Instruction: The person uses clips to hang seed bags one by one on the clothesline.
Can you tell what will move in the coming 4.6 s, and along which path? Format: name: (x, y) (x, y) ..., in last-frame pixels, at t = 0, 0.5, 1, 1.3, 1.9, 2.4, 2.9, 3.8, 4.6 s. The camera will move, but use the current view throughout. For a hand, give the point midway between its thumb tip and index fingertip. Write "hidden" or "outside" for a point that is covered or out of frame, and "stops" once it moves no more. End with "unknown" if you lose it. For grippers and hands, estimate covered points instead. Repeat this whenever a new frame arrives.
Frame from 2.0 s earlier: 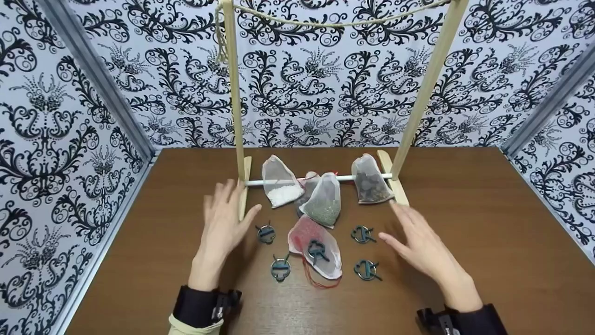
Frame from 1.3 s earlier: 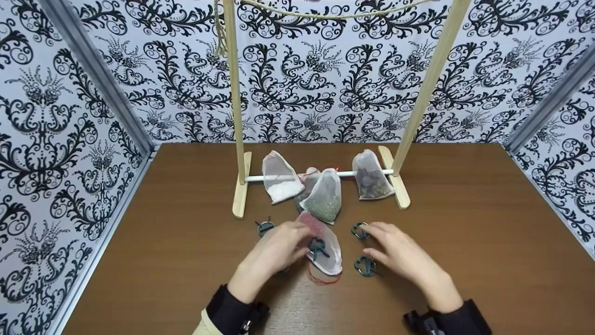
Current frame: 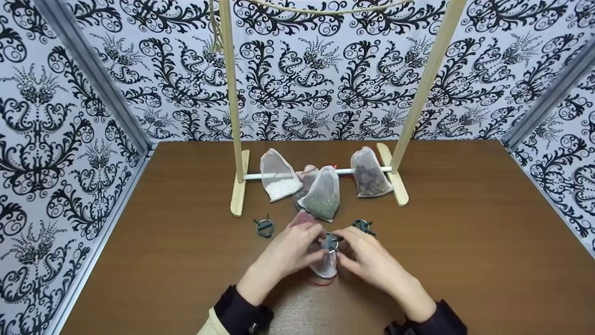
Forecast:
mesh bag of red seeds: (316, 242) (313, 239) (303, 230) (307, 239) (309, 233) (312, 228) (295, 201) (279, 85) (276, 51)
dark green ring clip: (330, 243) (354, 232) (363, 229) (360, 226) (361, 225) (358, 218) (347, 183) (325, 64) (304, 6)
left hand: (326, 247) (322, 264) (312, 248) (308, 246) (312, 249) (308, 229) (293, 200) (274, 73) (271, 39)
right hand: (337, 246) (359, 233) (362, 230) (364, 230) (369, 228) (366, 220) (354, 184) (332, 65) (314, 3)

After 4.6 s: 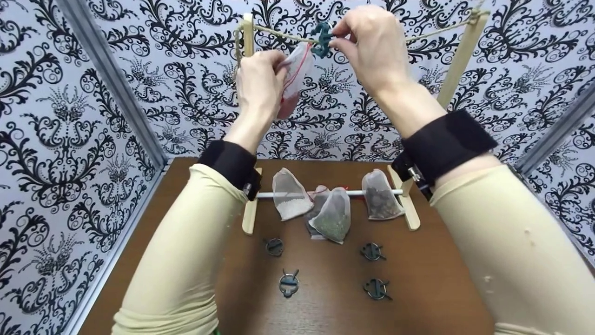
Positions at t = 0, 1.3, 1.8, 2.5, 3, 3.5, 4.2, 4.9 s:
mesh bag of red seeds: (294, 79) (314, 99) stops
mesh bag of green seeds: (332, 217) (332, 217) (332, 217) (327, 222) (325, 231) (307, 215) (308, 208) (311, 209)
dark green ring clip: (322, 39) (311, 56) stops
dark green ring clip: (372, 251) (372, 251) (372, 251) (371, 252) (371, 252) (371, 251) (358, 248) (358, 254)
left hand: (290, 68) (299, 98) (332, 208) (333, 237) (321, 237) (303, 211) (309, 208) (317, 212)
right hand: (333, 40) (334, 119) (368, 232) (374, 254) (378, 253) (381, 252) (363, 247) (368, 256)

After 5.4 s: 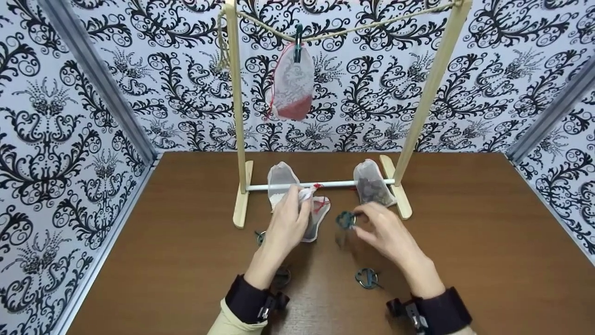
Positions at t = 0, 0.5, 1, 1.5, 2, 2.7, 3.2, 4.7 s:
mesh bag of green seeds: (306, 195) (316, 162) (324, 116) (328, 92) (324, 79) (328, 77) (327, 76) (331, 94)
dark green ring clip: (346, 221) (351, 158) (361, 91) (356, 37) (345, 31) (336, 30) (336, 38) (338, 52)
left hand: (309, 199) (317, 162) (324, 100) (318, 61) (304, 52) (319, 45) (312, 45) (320, 88)
right hand: (358, 221) (365, 162) (378, 92) (371, 37) (359, 26) (355, 22) (351, 33) (341, 75)

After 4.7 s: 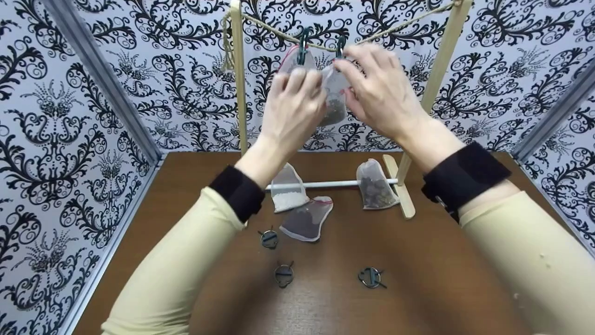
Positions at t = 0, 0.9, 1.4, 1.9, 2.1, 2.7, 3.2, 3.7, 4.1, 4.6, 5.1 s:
mesh bag of black seeds: (306, 220) (306, 220) (307, 217) (311, 220) (309, 225) (305, 227) (313, 219) (310, 213) (306, 209) (303, 211) (300, 206)
dark green ring clip: (371, 277) (371, 277) (364, 262) (358, 249) (359, 250) (359, 249) (358, 249) (362, 244) (356, 233) (354, 236) (351, 206)
left hand: (321, 89) (321, 227) (317, 238) (311, 236) (310, 236) (307, 232) (308, 219) (308, 203) (300, 198) (298, 201) (293, 193)
right hand: (343, 76) (362, 248) (364, 267) (358, 252) (369, 254) (372, 251) (372, 250) (371, 241) (367, 236) (359, 234) (358, 206)

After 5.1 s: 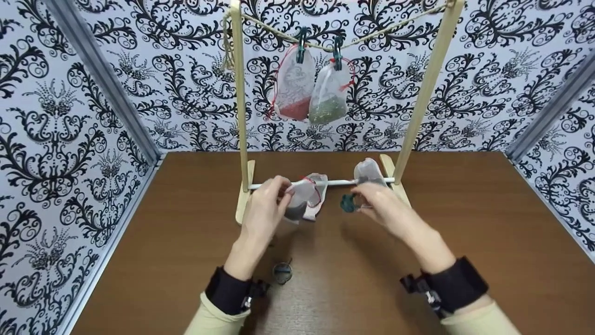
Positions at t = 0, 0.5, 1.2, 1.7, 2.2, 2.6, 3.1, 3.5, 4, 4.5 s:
mesh bag of black seeds: (298, 202) (264, 143) (254, 80) (263, 72) (264, 83) (276, 87) stops
mesh bag of white seeds: (316, 191) (316, 191) (316, 191) (316, 191) (316, 191) (316, 191) (316, 191) (316, 191) (300, 198) (304, 208)
dark green ring clip: (349, 203) (325, 146) (302, 30) (294, 35) (287, 44) (290, 46) stops
dark green ring clip: (282, 273) (282, 273) (282, 273) (282, 273) (282, 273) (282, 273) (282, 273) (282, 273) (281, 272) (329, 236)
left hand: (292, 190) (260, 129) (249, 60) (257, 47) (263, 56) (271, 68) (282, 119) (305, 199) (304, 222) (301, 231)
right hand: (355, 203) (333, 147) (316, 32) (305, 29) (291, 45) (293, 46) (301, 123) (305, 227) (298, 274) (337, 249)

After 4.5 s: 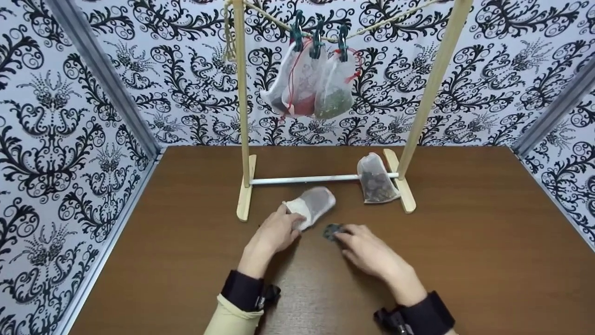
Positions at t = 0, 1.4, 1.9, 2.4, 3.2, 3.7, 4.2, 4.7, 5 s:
mesh bag of white seeds: (311, 206) (309, 205) (321, 201) (345, 179) (371, 77) (375, 69) (369, 70) stops
dark green ring clip: (333, 233) (346, 237) (352, 224) (371, 190) (418, 35) (408, 17) (389, 19) (390, 22) (385, 32)
left hand: (303, 227) (307, 211) (321, 196) (343, 163) (360, 59) (360, 42) (359, 36) stops
right hand: (340, 245) (357, 237) (364, 225) (379, 194) (431, 40) (421, 12) (402, 15) (403, 14) (397, 27)

